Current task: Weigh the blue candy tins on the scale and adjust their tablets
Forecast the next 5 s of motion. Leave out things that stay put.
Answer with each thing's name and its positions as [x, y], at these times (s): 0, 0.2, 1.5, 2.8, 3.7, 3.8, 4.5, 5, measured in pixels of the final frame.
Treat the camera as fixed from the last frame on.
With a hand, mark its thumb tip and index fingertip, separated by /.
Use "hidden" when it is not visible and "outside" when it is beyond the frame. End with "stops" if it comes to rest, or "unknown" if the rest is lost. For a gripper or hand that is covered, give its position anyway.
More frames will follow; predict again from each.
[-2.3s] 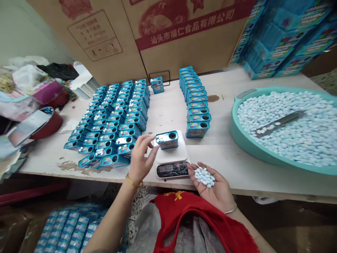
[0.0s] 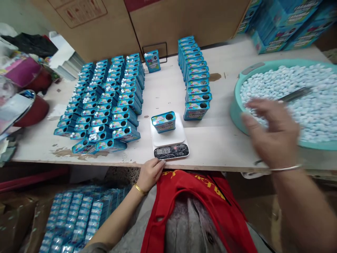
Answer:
blue candy tin: [164, 122] [164, 122] [166, 128] [165, 124] [156, 61] [160, 52] [167, 56] [167, 56]
blue candy tin: [152, 61] [152, 61] [152, 61] [152, 61] [152, 61] [152, 61] [147, 57] [163, 107]
few white tablets: hidden hidden [180, 136] hidden hidden hidden hidden [212, 143]
left hand: [163, 167]/[166, 163] [167, 168]/[168, 165] [162, 134]/[169, 125] [198, 161]/[200, 161] [157, 60]/[156, 53] [163, 49]/[161, 45] [148, 57]/[148, 49] [165, 109]/[162, 102]

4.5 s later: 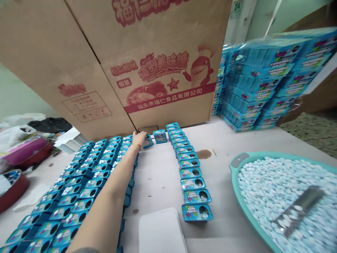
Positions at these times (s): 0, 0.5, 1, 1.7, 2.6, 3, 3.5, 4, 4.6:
blue candy tin: [147, 141] [161, 234] outside outside outside outside outside outside outside
left hand: [148, 141]/[148, 134] [164, 241]/[160, 221] outside outside outside outside outside outside outside

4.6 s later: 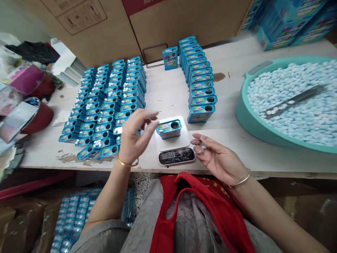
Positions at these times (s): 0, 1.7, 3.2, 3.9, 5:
blue candy tin: [169, 129] [169, 58] [170, 62] stops
few white tablets: [203, 147] [215, 152] [217, 156] [186, 120] hidden
left hand: [160, 124]/[162, 117] [165, 64]/[166, 56] [159, 121]/[156, 114] [156, 132]/[158, 125] [153, 121]/[153, 109]
right hand: [202, 139]/[197, 136] [214, 143]/[208, 145] [216, 149]/[212, 150] [180, 123]/[179, 127] [260, 98]/[261, 92]

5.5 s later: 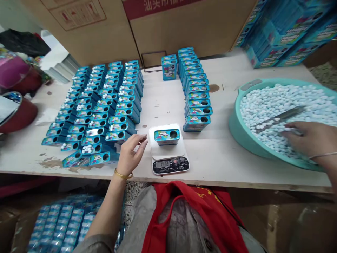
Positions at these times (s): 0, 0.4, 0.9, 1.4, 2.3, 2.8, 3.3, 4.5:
few white tablets: hidden hidden [183, 128] [185, 129] [189, 132] [171, 133] [165, 133] [165, 133]
left hand: [147, 142]/[149, 137] [141, 147]/[142, 142] [141, 153]/[143, 149] [141, 154]/[143, 150] [142, 150]/[144, 147] [142, 150]/[144, 147] [142, 150]/[143, 146] [147, 146]/[147, 135]
right hand: [282, 132]/[285, 129] [302, 128]/[303, 130] [175, 132]/[173, 134] [170, 127]/[167, 130] [177, 133]/[175, 135] [171, 127]/[159, 120] [214, 133]/[210, 122] [226, 146]/[225, 133]

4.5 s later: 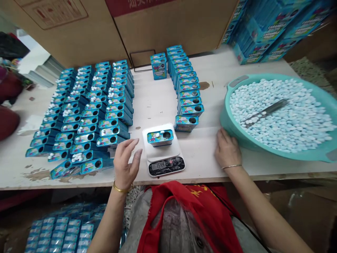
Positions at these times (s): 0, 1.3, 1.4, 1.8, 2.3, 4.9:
blue candy tin: [161, 137] [161, 137] [161, 137] [161, 137] [159, 135] [161, 74]
left hand: [140, 150]/[140, 139] [148, 129]/[151, 122] [148, 126]/[152, 123] [148, 127]/[149, 127] [158, 142]/[161, 129] [135, 138]/[132, 134]
right hand: [220, 143]/[217, 131] [216, 143]/[216, 137] [213, 145]/[211, 139] [193, 136]/[188, 137] [180, 136]/[168, 125] [244, 133]/[244, 129]

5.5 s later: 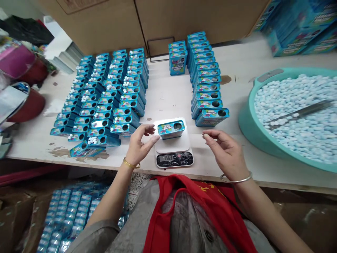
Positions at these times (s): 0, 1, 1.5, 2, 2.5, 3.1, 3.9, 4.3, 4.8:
small handful of white tablets: hidden [192, 131] [198, 141] [205, 158] [208, 162] [199, 151] [198, 150] [198, 149] hidden
left hand: [160, 137]/[156, 127] [168, 134]/[177, 126] [171, 134]/[163, 120] [207, 167]/[205, 166] [206, 165]/[206, 164] [188, 139]/[192, 131] [204, 167]/[205, 165] [182, 129]/[186, 128] [210, 161]/[209, 158]
right hand: [206, 137]/[203, 133] [194, 127]/[192, 121] [203, 136]/[198, 131] [205, 156]/[197, 149] [205, 156]/[202, 150] [203, 146]/[196, 139] [204, 160]/[200, 156] [202, 143]/[195, 137] [212, 152]/[204, 147]

